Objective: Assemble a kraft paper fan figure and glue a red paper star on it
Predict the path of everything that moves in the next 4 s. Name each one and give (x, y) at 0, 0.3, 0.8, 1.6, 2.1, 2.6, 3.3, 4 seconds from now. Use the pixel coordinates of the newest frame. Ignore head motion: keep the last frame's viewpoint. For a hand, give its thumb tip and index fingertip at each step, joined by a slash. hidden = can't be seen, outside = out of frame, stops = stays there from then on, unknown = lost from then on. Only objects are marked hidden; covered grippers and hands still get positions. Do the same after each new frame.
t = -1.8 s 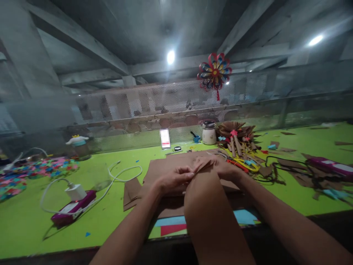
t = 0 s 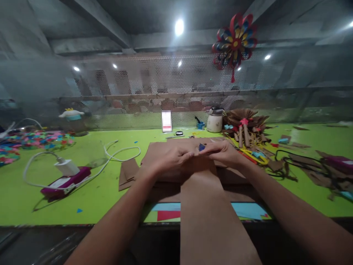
long kraft paper strip: (207, 205) (213, 204) (208, 204) (211, 205) (208, 205) (212, 204) (207, 198) (207, 196)
left hand: (193, 154)/(190, 164) (195, 158)/(194, 167) (195, 159)/(196, 164) (195, 158)/(196, 163) (192, 159)/(189, 164) (194, 160)/(193, 167) (187, 160)/(184, 166) (187, 153)/(183, 162)
right hand: (206, 157)/(200, 156) (206, 156)/(199, 156) (212, 161)/(199, 150) (204, 159)/(198, 157) (204, 157)/(203, 159) (200, 160)/(198, 163) (207, 153)/(206, 158) (210, 149)/(210, 155)

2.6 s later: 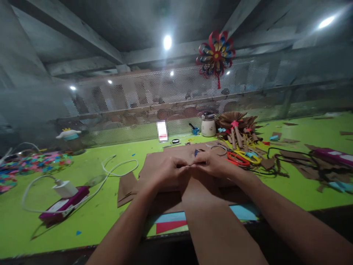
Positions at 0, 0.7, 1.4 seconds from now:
long kraft paper strip: (208, 211) (204, 204) (203, 203)
left hand: (189, 169)/(189, 175) (182, 169)/(180, 175) (181, 162)/(178, 171)
right hand: (194, 168)/(193, 171) (199, 161)/(200, 165) (202, 156)/(203, 161)

